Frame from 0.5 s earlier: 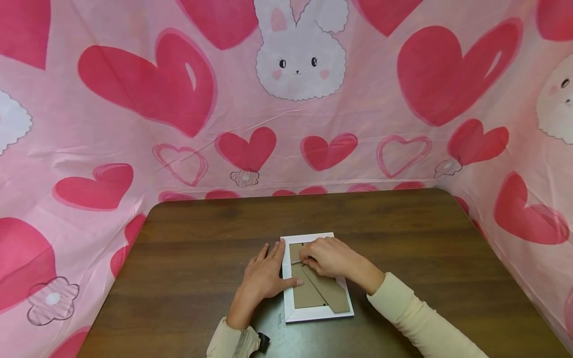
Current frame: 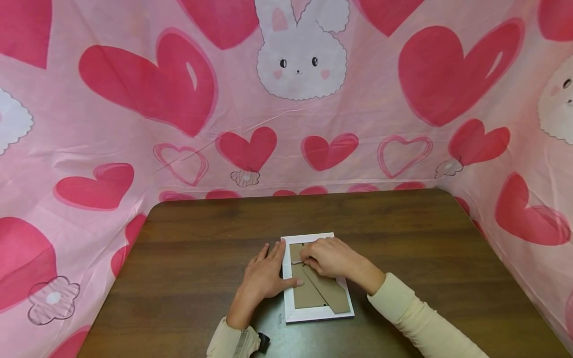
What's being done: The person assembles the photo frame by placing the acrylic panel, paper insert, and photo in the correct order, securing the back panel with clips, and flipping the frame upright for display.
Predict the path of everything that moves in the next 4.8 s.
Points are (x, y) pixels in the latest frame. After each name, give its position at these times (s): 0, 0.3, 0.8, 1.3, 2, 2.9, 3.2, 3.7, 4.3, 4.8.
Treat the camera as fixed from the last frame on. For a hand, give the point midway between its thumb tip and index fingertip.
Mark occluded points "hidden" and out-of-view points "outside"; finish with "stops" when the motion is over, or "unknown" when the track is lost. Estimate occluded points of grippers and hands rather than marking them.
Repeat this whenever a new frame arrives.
yellow-handled screwdriver: (302, 262) (302, 262) (302, 262) (304, 263) (304, 262) (349, 260) (354, 264) (353, 267) stops
right hand: (307, 267) (308, 267) (308, 267) (308, 268) (308, 267) (338, 268) (344, 276) (346, 280) stops

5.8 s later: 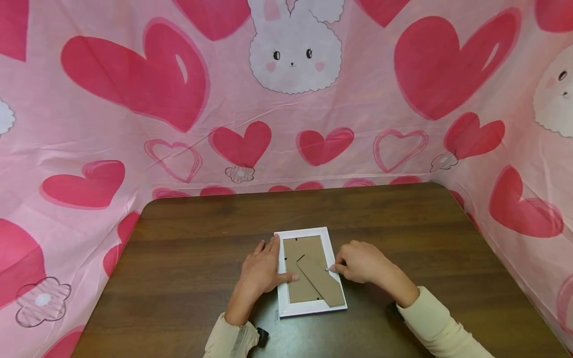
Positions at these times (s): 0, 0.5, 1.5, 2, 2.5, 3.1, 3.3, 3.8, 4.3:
yellow-handled screwdriver: (339, 264) (337, 263) (335, 277) (331, 288) (330, 295) (330, 298) (330, 298) (334, 295) (359, 264)
right hand: (336, 276) (336, 276) (332, 291) (331, 298) (330, 299) (329, 301) (329, 302) (327, 296) (347, 265)

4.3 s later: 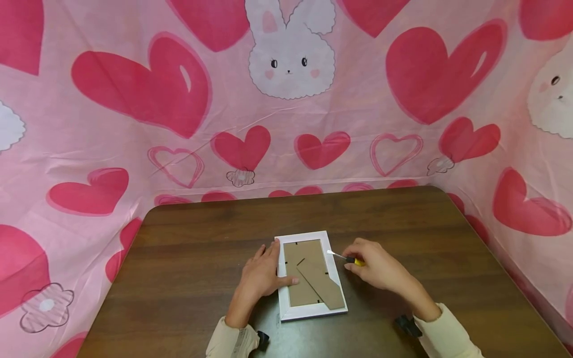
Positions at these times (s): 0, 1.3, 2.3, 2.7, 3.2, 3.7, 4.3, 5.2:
photo frame with cardboard back: (310, 274) (310, 274) (310, 274) (309, 273) (307, 271) (319, 270) (294, 271) (303, 259)
yellow-handled screwdriver: (352, 261) (393, 249) (397, 253) stops
left hand: (286, 261) (284, 258) (285, 259) (283, 261) (285, 267) (301, 259) (293, 249) (282, 245)
right hand: (346, 266) (390, 247) (375, 242) (335, 261) (330, 255) (322, 245) (300, 269) (324, 255)

